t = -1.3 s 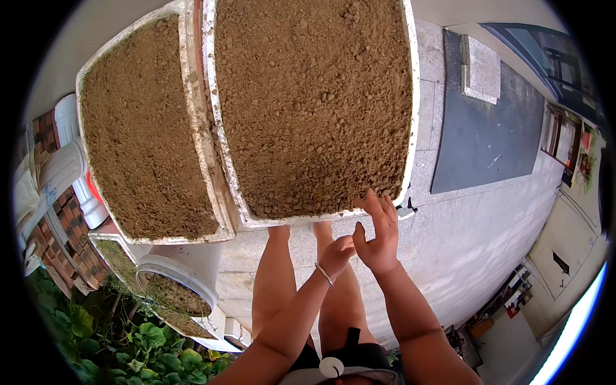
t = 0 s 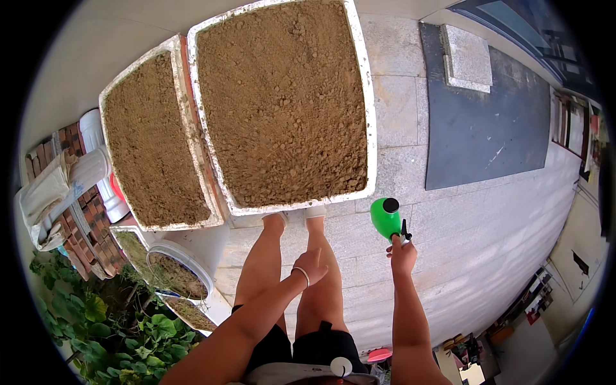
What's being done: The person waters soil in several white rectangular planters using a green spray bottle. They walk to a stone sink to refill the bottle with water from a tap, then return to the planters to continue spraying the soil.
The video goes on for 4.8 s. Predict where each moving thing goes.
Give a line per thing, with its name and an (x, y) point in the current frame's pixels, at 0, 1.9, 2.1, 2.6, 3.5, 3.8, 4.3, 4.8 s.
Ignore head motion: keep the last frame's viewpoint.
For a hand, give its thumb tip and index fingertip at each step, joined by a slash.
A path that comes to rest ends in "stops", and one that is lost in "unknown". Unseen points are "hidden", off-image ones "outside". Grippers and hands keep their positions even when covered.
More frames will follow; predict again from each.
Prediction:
green watering spray bottle: (385, 218) (264, 264) (268, 257) (267, 246) (258, 234) (258, 233) (252, 224) (220, 243)
white and black trigger spray head with tube: (403, 234) (266, 299) (269, 296) (269, 290) (264, 281) (264, 278) (268, 252) (230, 244)
left hand: (324, 267)/(318, 248) (230, 257)/(255, 243) (233, 248)/(259, 235) (238, 237)/(258, 226) (235, 234)/(252, 216) (228, 228)/(253, 210) (239, 228)/(251, 205) (257, 254)/(211, 219)
right hand: (393, 238)/(395, 238) (326, 106)/(318, 105) (325, 65)/(318, 64) (322, 13)/(316, 10) (329, 10)/(327, 5) (332, 10)/(330, 1) (263, 113)/(248, 95) (220, 278)/(200, 206)

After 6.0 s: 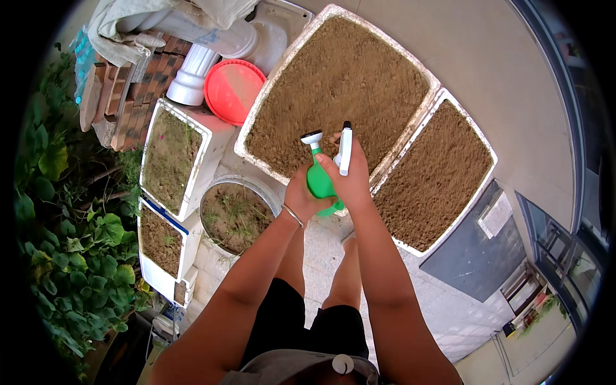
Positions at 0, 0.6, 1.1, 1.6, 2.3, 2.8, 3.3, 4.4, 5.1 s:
green watering spray bottle: (322, 181) (314, 145) (313, 178) (305, 168) (292, 164) (295, 166) (294, 165) (322, 198) (334, 230)
white and black trigger spray head with tube: (345, 150) (324, 101) (305, 191) (293, 194) (268, 187) (267, 189) (268, 188) (331, 176) (335, 209)
left hand: (335, 199)/(319, 165) (324, 159)/(301, 127) (313, 185)/(298, 165) (285, 167)/(292, 158) (268, 164)/(286, 150) (283, 170)/(283, 158) (304, 175)/(283, 156) (344, 210)/(324, 191) (352, 241)/(328, 213)
right hand: (317, 157)/(337, 136) (323, 117)/(329, 90) (339, 74)/(330, 72) (358, 36)/(350, 37) (358, 28)/(347, 22) (359, 27)/(348, 21) (355, 26)/(346, 20) (301, 185)/(315, 163) (318, 217)/(325, 202)

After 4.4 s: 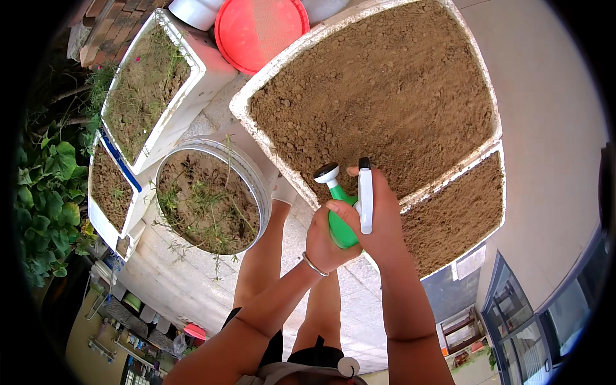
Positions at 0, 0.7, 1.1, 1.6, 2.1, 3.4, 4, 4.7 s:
green watering spray bottle: (344, 224) (339, 264) (357, 286) (351, 260) (318, 233) (320, 256) (328, 204) (362, 252)
white and black trigger spray head with tube: (366, 197) (350, 238) (378, 256) (388, 222) (366, 192) (350, 241) (382, 210) (384, 266)
left hand: (359, 242)/(341, 207) (353, 279)/(334, 235) (298, 294)/(277, 256) (284, 290)/(270, 257) (279, 287)/(267, 256) (317, 188)/(307, 194) (358, 143)/(338, 146) (330, 193)/(326, 189)
right hand: (330, 205)/(356, 176) (329, 248)/(343, 229) (354, 259)/(367, 243) (362, 222)/(377, 206) (342, 183)/(361, 173) (324, 246)/(341, 209) (353, 203)/(374, 173) (369, 252)/(402, 231)

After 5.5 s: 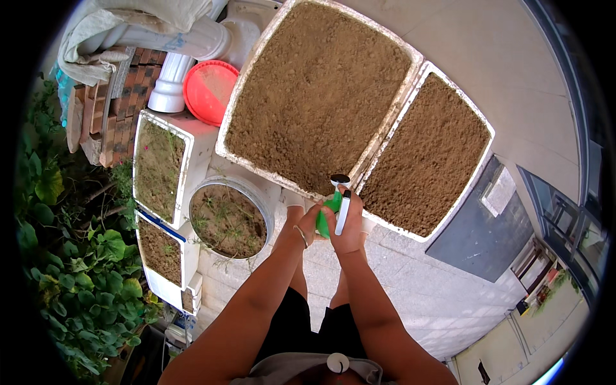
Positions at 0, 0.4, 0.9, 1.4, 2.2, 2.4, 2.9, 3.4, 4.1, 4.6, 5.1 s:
green watering spray bottle: (327, 218) (325, 229) (329, 233) (335, 230) (326, 234) (328, 234) (343, 237) (350, 247) (353, 241) (360, 298) (349, 374)
white and black trigger spray head with tube: (343, 213) (333, 219) (338, 228) (345, 230) (331, 237) (332, 239) (335, 247) (340, 255) (356, 258) (390, 303) outside
left hand: (320, 200)/(317, 199) (318, 210)/(330, 215) (322, 218)/(334, 221) (328, 218)/(339, 221) (321, 223)/(333, 226) (321, 225)/(333, 228) (328, 232)/(338, 235) (338, 243)/(344, 243) (329, 235)/(328, 235) (326, 256)/(332, 239) (318, 347)/(344, 324)
right hand: (326, 205)/(341, 197) (318, 217)/(332, 206) (325, 227)/(335, 215) (331, 227)/(341, 216) (321, 235)/(330, 222) (320, 237)/(330, 225) (325, 245)/(332, 232) (333, 254)/(337, 242) (342, 256)/(348, 242) (368, 306)/(371, 290) outside

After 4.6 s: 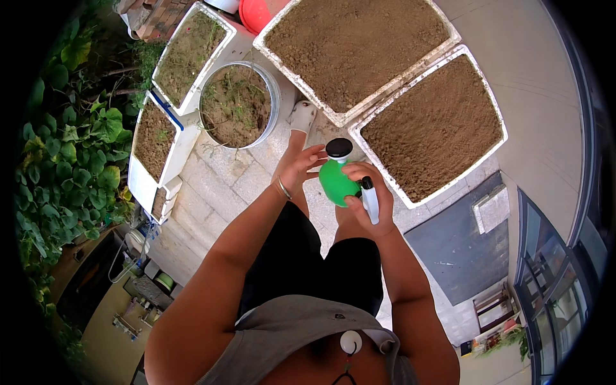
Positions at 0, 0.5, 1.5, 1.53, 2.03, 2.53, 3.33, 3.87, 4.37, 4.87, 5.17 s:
green watering spray bottle: (340, 182) (300, 263) (157, 332) (159, 334) (169, 338) (155, 331) (148, 320) (146, 313) stops
white and black trigger spray head with tube: (370, 200) (342, 314) (130, 333) (134, 335) (153, 340) (144, 334) (135, 334) (116, 321) (121, 310) (127, 311) (134, 316)
left hand: (314, 154)/(324, 148) (274, 228)/(312, 207) (162, 321)/(151, 310) (163, 324)/(152, 313) (178, 336)/(168, 326) (163, 329)/(153, 320) (152, 325)/(144, 318) (149, 318)/(144, 312) (153, 320)/(149, 315) stops
right hand: (345, 197)/(354, 175) (304, 330)/(307, 245) (144, 342)/(136, 333) (147, 344)/(139, 335) (158, 343)/(155, 339) (146, 335)/(145, 334) (138, 335)/(138, 335) (119, 322)/(117, 321) (123, 311)/(121, 311) (129, 311)/(129, 312) (134, 315)/(135, 316)

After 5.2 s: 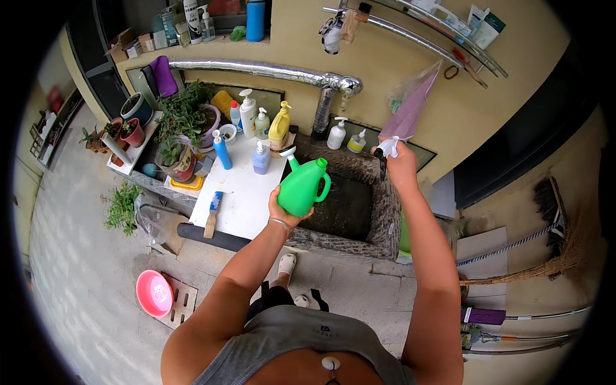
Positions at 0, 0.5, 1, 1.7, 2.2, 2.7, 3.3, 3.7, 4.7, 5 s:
green watering spray bottle: (302, 189) (319, 148) (329, 145) (328, 147) (327, 146) (324, 157) (336, 165) (352, 177) (444, 322) (440, 340)
white and black trigger spray head with tube: (388, 147) (351, 99) (354, 103) (358, 102) (350, 93) (377, 89) (411, 109) (436, 139) (477, 334) (466, 358)
left hand: (278, 184)/(298, 180) (299, 147)/(312, 147) (309, 143)/(323, 142) (308, 143)/(324, 143) (308, 143)/(324, 142) (305, 150)/(322, 150) (316, 155)/(336, 158) (333, 164)/(353, 169) (440, 296)/(448, 312) (442, 318)/(443, 338)
right hand: (390, 152)/(383, 140) (353, 103)/(354, 99) (357, 105)/(353, 92) (362, 102)/(352, 93) (349, 100)/(351, 104) (366, 83)/(367, 89) (401, 97)/(400, 103) (434, 123)/(427, 130) (470, 324)/(471, 317) (461, 352)/(470, 342)

